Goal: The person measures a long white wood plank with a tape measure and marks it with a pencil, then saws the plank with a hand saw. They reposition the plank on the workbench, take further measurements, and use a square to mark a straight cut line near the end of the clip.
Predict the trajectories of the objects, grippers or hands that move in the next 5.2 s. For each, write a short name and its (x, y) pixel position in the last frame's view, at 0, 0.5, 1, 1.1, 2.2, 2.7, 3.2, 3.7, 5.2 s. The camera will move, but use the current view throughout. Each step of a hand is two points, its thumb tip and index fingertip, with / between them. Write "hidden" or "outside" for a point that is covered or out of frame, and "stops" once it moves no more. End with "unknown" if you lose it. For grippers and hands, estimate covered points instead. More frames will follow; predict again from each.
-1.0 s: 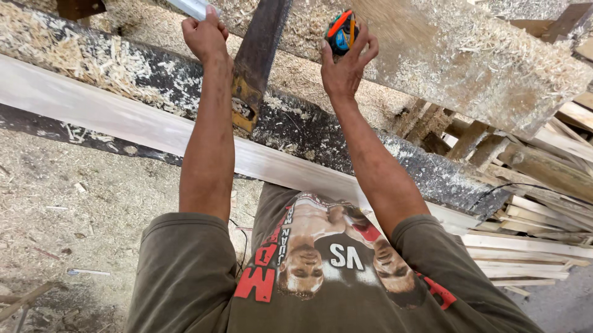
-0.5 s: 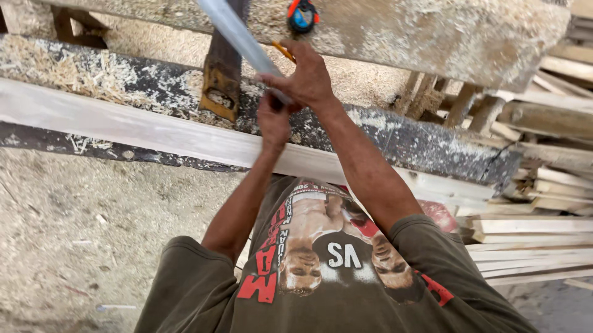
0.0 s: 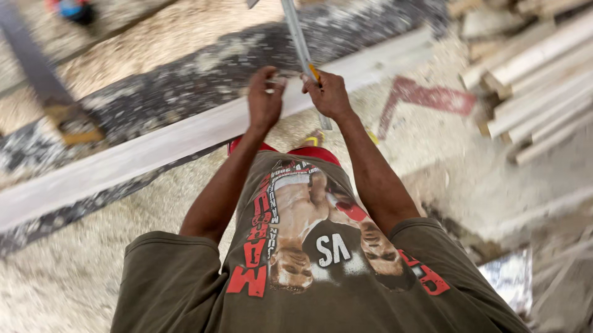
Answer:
metal try square: (298, 42) (405, 76) (410, 66) (408, 66) (403, 66) (406, 65) (406, 66) (405, 64) (398, 50)
orange pencil: (315, 72) (414, 109) (425, 101) (422, 102) (424, 64) (422, 60) (425, 79) (422, 67) (406, 65)
left hand: (285, 82)/(275, 68) (375, 63)/(362, 40) (403, 40)/(394, 18) (403, 40)/(396, 19) (394, 49)/(382, 35) (397, 48)/(386, 33) (398, 48)/(385, 33) (397, 45)/(385, 31) (392, 44)/(383, 28)
right hand: (304, 78)/(305, 80) (397, 113)/(389, 114) (411, 107)/(402, 111) (408, 107)/(400, 111) (420, 63)/(418, 53) (418, 59)/(416, 49) (421, 79)/(420, 68) (417, 66)/(417, 58) (400, 55)/(400, 52)

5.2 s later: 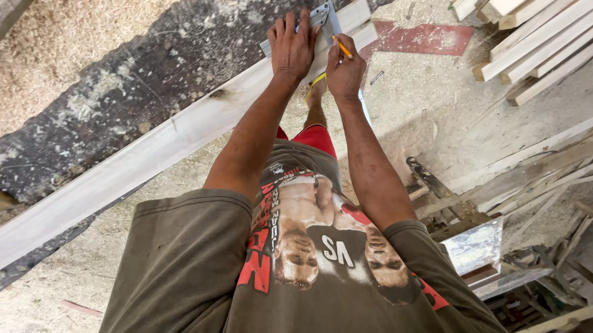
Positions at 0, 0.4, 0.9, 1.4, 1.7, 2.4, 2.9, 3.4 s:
metal try square: (332, 27) (294, 47) (254, 72) (216, 95) (190, 110) (123, 151) (87, 171) (56, 192)
orange pencil: (343, 48) (305, 70) (265, 88) (226, 112) (200, 128) (131, 169) (103, 182) (76, 200)
left hand: (321, 20)/outside (282, 43)/(268, 21) unknown
right hand: (333, 36)/(333, 30) (295, 58)/(296, 52) (254, 76)/(256, 74) (214, 101)/(216, 98) (189, 119)/(190, 115) (119, 162)/(122, 156) (87, 178)/(93, 174) (58, 195)/(64, 192)

